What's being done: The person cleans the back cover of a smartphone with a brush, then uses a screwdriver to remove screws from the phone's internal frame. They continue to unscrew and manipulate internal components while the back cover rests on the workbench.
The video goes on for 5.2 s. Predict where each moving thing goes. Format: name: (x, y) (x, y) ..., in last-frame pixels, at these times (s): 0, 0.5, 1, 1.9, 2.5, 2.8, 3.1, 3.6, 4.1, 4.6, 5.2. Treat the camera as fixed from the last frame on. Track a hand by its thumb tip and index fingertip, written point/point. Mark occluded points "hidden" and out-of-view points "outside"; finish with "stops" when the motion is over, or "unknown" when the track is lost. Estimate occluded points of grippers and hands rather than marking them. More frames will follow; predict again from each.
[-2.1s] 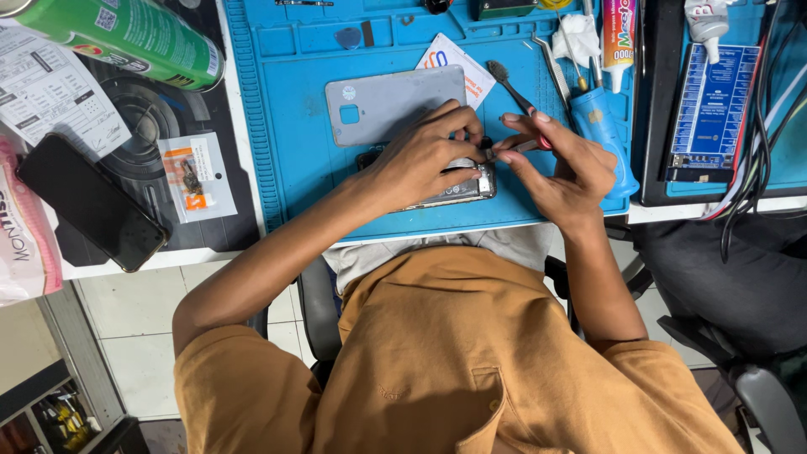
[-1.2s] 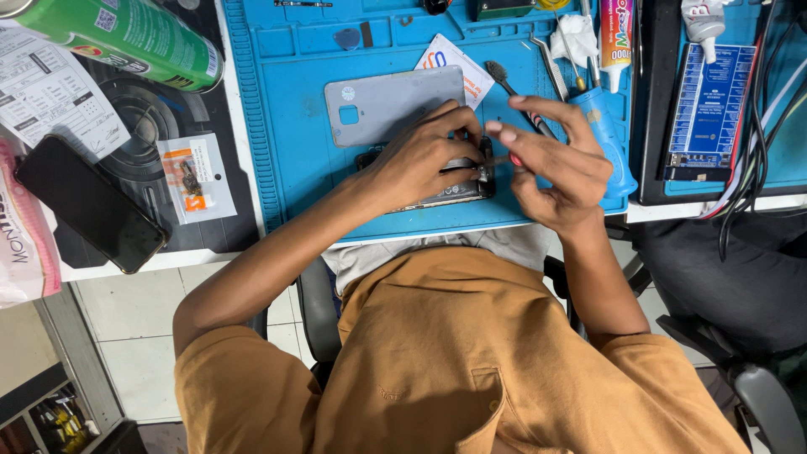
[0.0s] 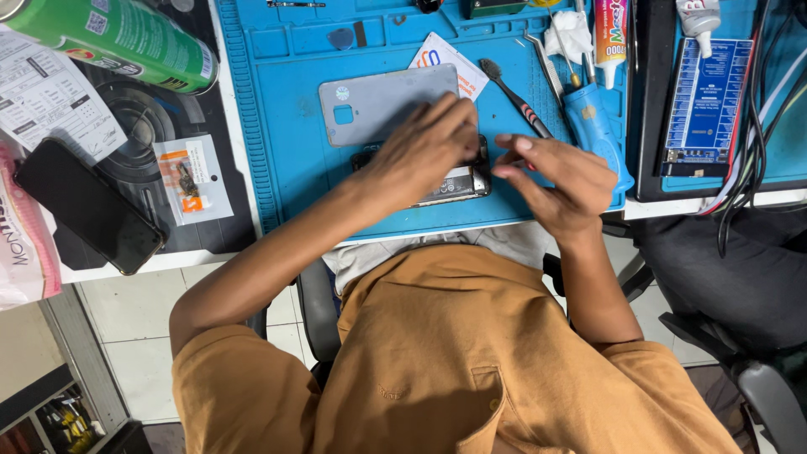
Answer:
small silver screwdriver with red cap: (512, 163) (505, 168) (510, 164) (511, 161) (500, 168) (505, 161) (508, 162) (512, 159) (523, 154) (519, 171) (504, 214)
left hand: (456, 154)/(459, 148) (407, 104)/(414, 100) (430, 127)/(447, 120) (468, 175)/(488, 168) (467, 173)/(479, 172) (467, 175)/(484, 171) (471, 177)/(481, 173) (478, 182)/(478, 173) (480, 183)/(477, 174) (439, 125)/(439, 116) (409, 107)/(420, 96)
right hand: (499, 163)/(522, 134) (494, 171)/(507, 148) (501, 160)/(505, 134) (511, 146)/(520, 127) (486, 170)/(502, 139) (498, 161)/(507, 125) (511, 152)/(514, 124) (493, 171)/(525, 119) (504, 167)/(548, 112) (503, 184)/(537, 132) (503, 215)/(500, 199)

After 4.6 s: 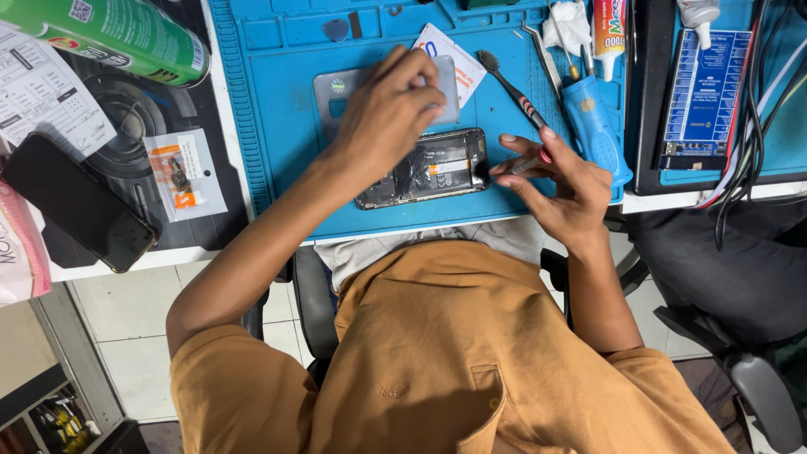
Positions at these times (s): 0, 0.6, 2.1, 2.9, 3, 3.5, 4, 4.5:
small silver screwdriver with red cap: (521, 165) (506, 209) hidden (543, 189) (547, 185) (516, 183) stops
left hand: (438, 118)/(438, 109) (407, 100)/(418, 88) unknown
right hand: (503, 178)/(540, 125) (504, 210)/(502, 194) (474, 195)/(484, 172) (541, 178)/(554, 162) (564, 179)/(562, 162) (519, 174)/(532, 158) (522, 186)/(528, 163) (525, 173)/(530, 151)

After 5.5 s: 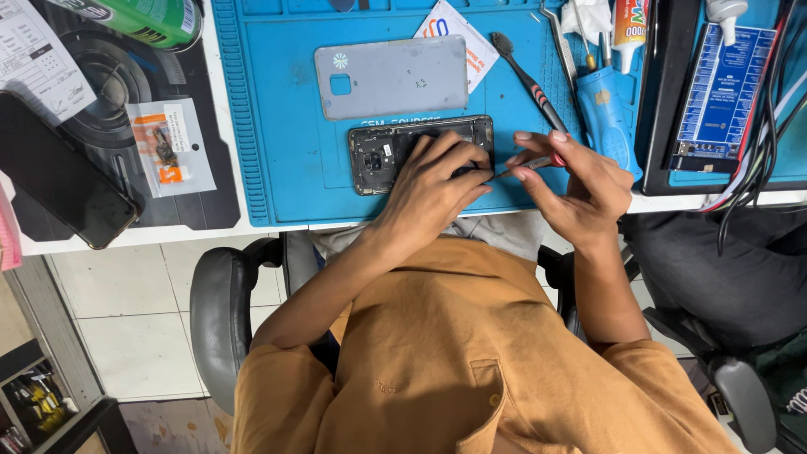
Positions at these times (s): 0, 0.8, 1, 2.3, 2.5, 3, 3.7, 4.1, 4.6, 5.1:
small silver screwdriver with red cap: (530, 165) (503, 176) (506, 176) (528, 176) (531, 172) (550, 157) (553, 147) (556, 148) (554, 163) (552, 171)
right hand: (517, 166)/(553, 127) (495, 186)/(511, 163) (505, 187)/(519, 162) (539, 159)/(541, 140) (532, 160)/(551, 131) (549, 155)/(588, 112) (557, 134)/(586, 99) (563, 133)/(596, 98) (556, 158)/(599, 127) (552, 168)/(588, 142)

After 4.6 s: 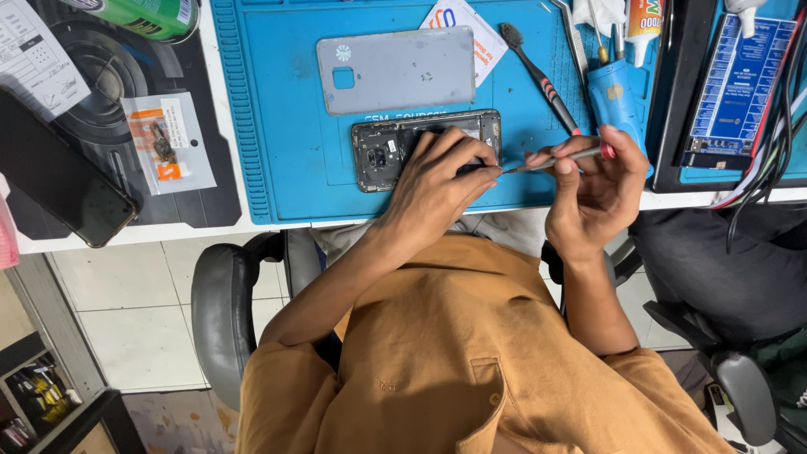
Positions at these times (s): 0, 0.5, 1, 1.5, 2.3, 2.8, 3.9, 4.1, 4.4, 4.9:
small silver screwdriver with red cap: (559, 159) (556, 167) (520, 183) (516, 176) (525, 170) (526, 172) (537, 178) (544, 175) (557, 176) (568, 175)
right hand: (561, 153)/(607, 121) (556, 163)/(594, 137) (511, 198)/(534, 176) (522, 167)/(536, 143) (541, 163)/(547, 145) (528, 160)/(543, 146) (534, 182)/(556, 161) (543, 174)/(569, 149) (567, 175)/(594, 149) (583, 182)/(620, 150)

